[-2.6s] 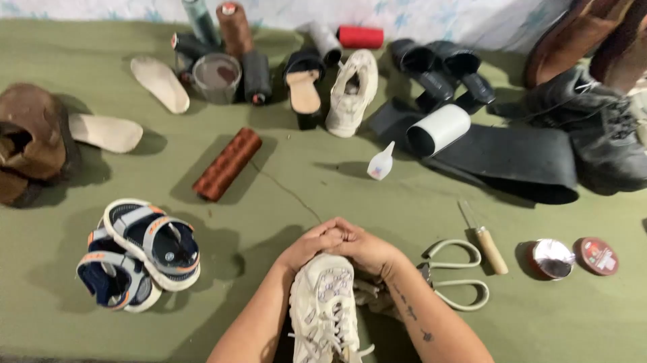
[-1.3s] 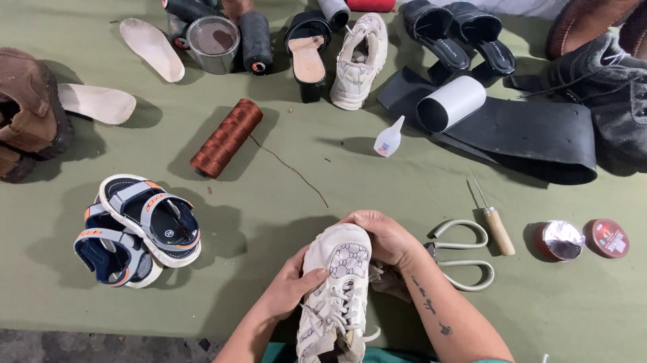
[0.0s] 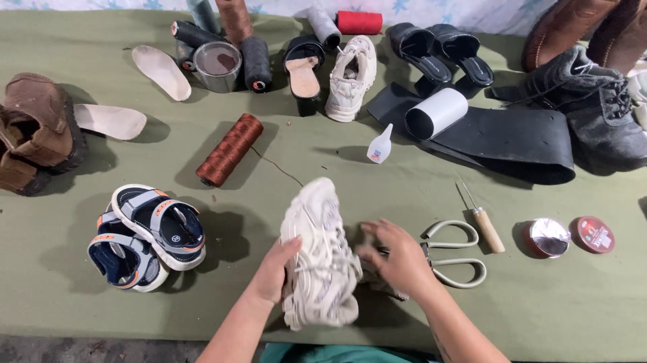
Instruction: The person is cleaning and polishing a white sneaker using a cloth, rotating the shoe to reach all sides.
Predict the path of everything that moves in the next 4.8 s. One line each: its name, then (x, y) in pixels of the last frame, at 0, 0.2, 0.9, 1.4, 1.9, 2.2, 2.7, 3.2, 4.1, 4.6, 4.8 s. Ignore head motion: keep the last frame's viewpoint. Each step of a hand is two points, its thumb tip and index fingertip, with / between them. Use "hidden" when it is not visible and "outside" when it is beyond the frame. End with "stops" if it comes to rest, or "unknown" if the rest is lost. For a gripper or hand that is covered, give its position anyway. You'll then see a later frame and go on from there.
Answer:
white sneaker: (319, 257) (316, 248) (332, 261) (335, 259) (330, 262) (334, 259) (331, 263) (330, 265) (322, 254) stops
grey cloth: (378, 277) (367, 273) (342, 189) (344, 185) (344, 221) (339, 186) (336, 190) (340, 216) (341, 214) (351, 238) (361, 230)
left hand: (302, 239)/(321, 232) (313, 247)/(301, 206) (339, 246)/(323, 206) (340, 245)/(324, 206) (335, 247)/(321, 208) (337, 246)/(322, 207) (336, 245)/(321, 206) (335, 247)/(319, 207) (306, 237)/(304, 210) (306, 242)/(312, 216) (309, 244)/(308, 217)
right hand: (359, 252)/(364, 227) (359, 282)/(359, 271) (338, 186)/(341, 189) (338, 184)/(339, 190) (338, 217)/(328, 220) (335, 185)/(334, 189) (335, 187)/(343, 200) (337, 210)/(331, 211) (332, 195)/(333, 199) (355, 233)/(359, 241) (378, 216)/(380, 223)

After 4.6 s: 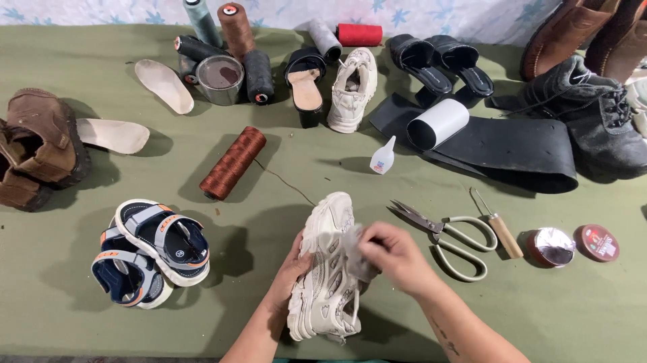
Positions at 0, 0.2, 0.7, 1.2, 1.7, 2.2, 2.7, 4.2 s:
grey cloth: (357, 252) (367, 243) (363, 240) (322, 215) (322, 253) (321, 228) (320, 202) (311, 197)
left hand: (311, 254)/(315, 227) (312, 256)/(311, 228) (314, 257)/(317, 227) (306, 245)/(310, 221) (304, 243)/(314, 224) (303, 243)/(315, 224) (301, 242)/(314, 229) (299, 237)/(321, 232)
right hand: (360, 246)/(364, 254) (383, 228)/(385, 236) (382, 206)/(380, 220) (317, 228)/(315, 218) (330, 252)/(319, 246) (329, 226)/(324, 231) (330, 206)/(326, 211) (319, 204)/(319, 209)

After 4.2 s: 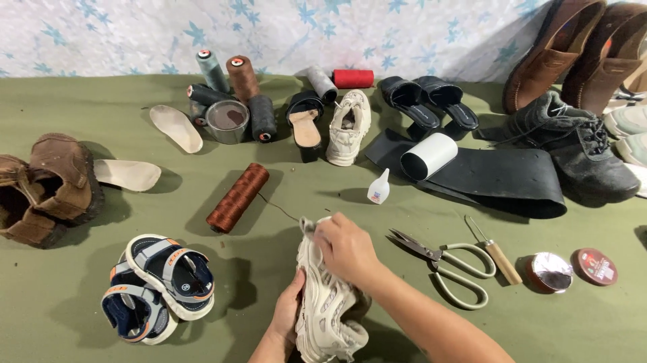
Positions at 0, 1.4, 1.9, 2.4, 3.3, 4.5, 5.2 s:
white sneaker: (323, 297) (304, 274) hidden hidden (320, 294) (312, 287) (303, 285)
grey cloth: (313, 228) (343, 307) (370, 231) (318, 307) (353, 271) (343, 270) (330, 265)
left hand: (303, 268)/(324, 262) (275, 260)/(307, 251) unknown
right hand: (321, 235)/(321, 239) (357, 298)/(353, 303) (389, 221)/(376, 222) (317, 308)/(332, 313) (348, 279)/(357, 285) (339, 279)/(350, 285) (327, 274)/(338, 282)

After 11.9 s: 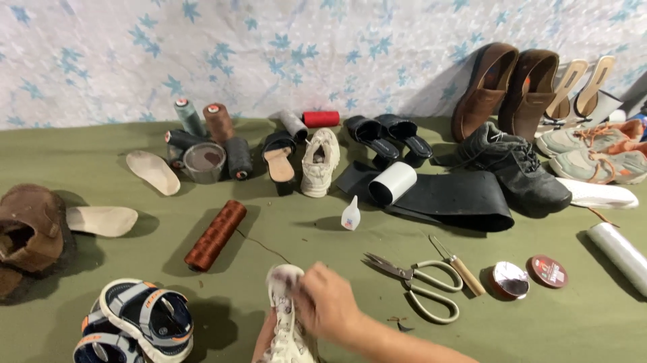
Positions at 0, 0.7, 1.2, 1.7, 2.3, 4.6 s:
white sneaker: hidden hidden (282, 310) (298, 306) (315, 299) (308, 289)
grey cloth: (294, 289) (322, 308) (340, 320) (330, 290) (375, 261) (349, 258)
right hand: (296, 298)/(307, 303) (313, 347)/(319, 359) (349, 320)/(334, 302) (332, 295)/(326, 291) (383, 258)/(377, 251) (347, 253)/(350, 257)

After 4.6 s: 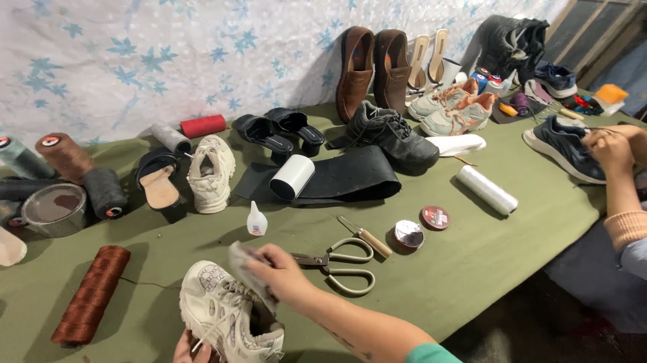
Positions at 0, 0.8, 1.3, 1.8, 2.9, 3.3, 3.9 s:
white sneaker: (227, 315) (216, 327) (205, 340) (209, 332) (181, 319) stops
grey cloth: (251, 272) (173, 332) (228, 318) (251, 283) (234, 338) (221, 346) (246, 346)
right hand: (246, 267)/(252, 270) (186, 337)/(181, 324) (234, 324)/(216, 319) (263, 262)/(255, 265) (234, 354)/(252, 337) (241, 329)/(256, 324) outside/(229, 338)

